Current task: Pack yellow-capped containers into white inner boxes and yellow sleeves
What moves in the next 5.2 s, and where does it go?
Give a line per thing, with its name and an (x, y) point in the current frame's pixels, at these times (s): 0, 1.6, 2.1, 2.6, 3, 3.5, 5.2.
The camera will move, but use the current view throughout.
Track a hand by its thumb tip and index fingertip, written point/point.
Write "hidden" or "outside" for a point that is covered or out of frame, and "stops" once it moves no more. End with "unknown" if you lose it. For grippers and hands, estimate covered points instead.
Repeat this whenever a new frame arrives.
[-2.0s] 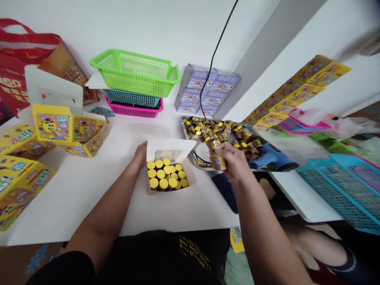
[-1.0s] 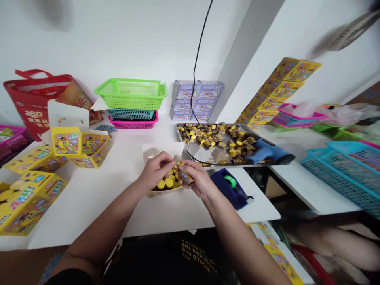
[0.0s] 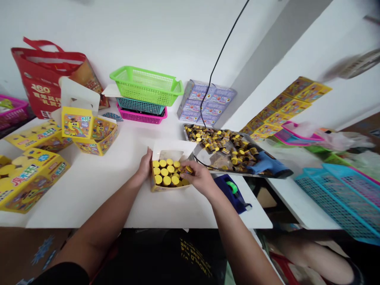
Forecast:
handful of yellow-capped containers: hidden hidden (225, 145) (194, 171) (197, 166) (197, 171) hidden
right hand: (180, 175)/(179, 167) (210, 147)/(212, 143) (215, 148)/(218, 144) (187, 172)/(188, 166) (185, 166)/(190, 160) (196, 163)/(193, 162) (192, 176)/(189, 174)

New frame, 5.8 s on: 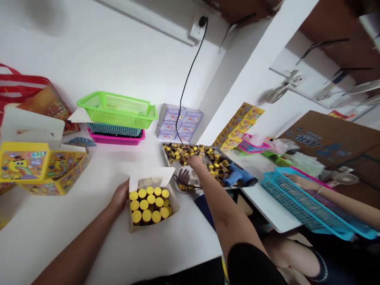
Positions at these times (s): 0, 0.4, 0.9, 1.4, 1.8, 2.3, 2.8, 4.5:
yellow display box with white interior: (151, 202) (151, 202) (151, 202) (151, 202) (151, 202) (151, 202) (151, 202) (148, 224)
small yellow-capped container: hidden hidden (188, 181) (167, 203) (171, 198) (168, 198) hidden hidden
small yellow-capped container: hidden hidden (198, 191) (184, 217) (190, 209) (178, 200) (171, 204) hidden
left hand: (135, 176)/(139, 180) (139, 183)/(139, 182) (128, 177)/(127, 173) (174, 212)/(168, 201) (168, 200)/(171, 198) (160, 190)/(159, 187) (134, 201)/(125, 191) (131, 221)/(131, 209)
right hand: (187, 159)/(188, 160) (182, 163)/(184, 164) (199, 194)/(194, 190) (185, 226)/(180, 215) (184, 208)/(183, 202) (174, 203)/(175, 196) (165, 214)/(172, 188) unknown

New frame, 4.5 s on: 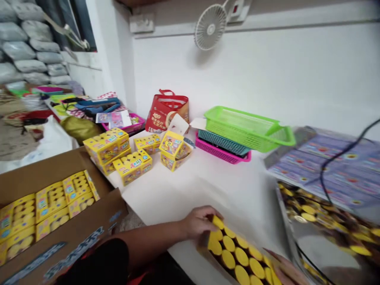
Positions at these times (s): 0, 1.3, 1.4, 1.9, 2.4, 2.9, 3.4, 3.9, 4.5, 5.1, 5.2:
yellow display box with white interior: (240, 255) (204, 238) (241, 254) (262, 265) (244, 265) (246, 265) (247, 262) (242, 257) (246, 257) (248, 255) (250, 254)

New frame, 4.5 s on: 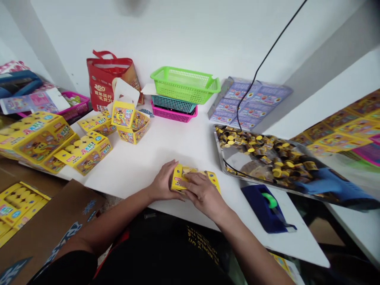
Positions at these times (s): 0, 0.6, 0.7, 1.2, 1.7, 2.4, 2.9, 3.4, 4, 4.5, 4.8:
yellow display box with white interior: (194, 180) (195, 179) (196, 177) (195, 174) (195, 175) (192, 168) (197, 171) stops
strip of clear tape: hidden hidden hidden hidden hidden hidden hidden (284, 213) (292, 215) (287, 216) (293, 224)
left hand: (184, 203)/(178, 163) (189, 193)/(196, 181) (189, 191)/(196, 178) (195, 187)/(194, 183) (206, 191)/(211, 175) (202, 183)/(210, 177) (209, 184)/(213, 178) (209, 186)/(215, 180) (208, 184)/(216, 180) (208, 183)/(213, 180) (209, 184)/(212, 180)
right hand: (184, 189)/(175, 182) (208, 191)/(203, 181) (207, 189)/(202, 180) (208, 191)/(207, 180) (241, 203)/(239, 198) (290, 213)/(287, 215) (284, 213)/(287, 216) (287, 215)/(287, 221) (306, 226)/(299, 223) (309, 236)/(305, 238) (305, 235)/(300, 236)

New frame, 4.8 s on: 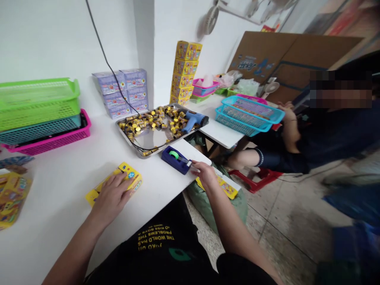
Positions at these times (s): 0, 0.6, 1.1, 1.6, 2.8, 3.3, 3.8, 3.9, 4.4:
yellow display box with white interior: (115, 186) (116, 186) (114, 188) (114, 188) (105, 201) hidden hidden hidden hidden
strip of clear tape: (189, 163) (190, 167) (126, 197) (124, 195) hidden hidden hidden hidden hidden
left hand: (130, 189)/(134, 180) (130, 190)/(128, 191) (120, 200)/(122, 204) (119, 202)/(121, 207) (117, 213)/(101, 190) unknown
right hand: (195, 165)/(194, 167) (194, 170)/(195, 172) (126, 194)/(130, 196) (122, 195)/(125, 183) unknown

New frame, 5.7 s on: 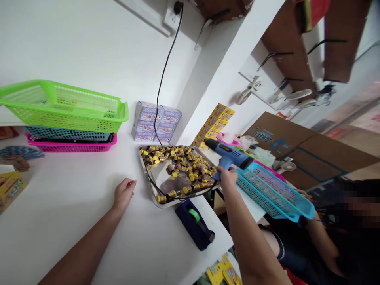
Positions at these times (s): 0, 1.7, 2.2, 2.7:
blue heat gun with black cord: (230, 156) (191, 163) (188, 163) (184, 163)
left hand: (136, 180)/(134, 185) (127, 168)/(126, 170) (112, 186)/(114, 186) (158, 187)/(155, 190)
right hand: (215, 163)/(222, 165) (180, 173)/(183, 171) unknown

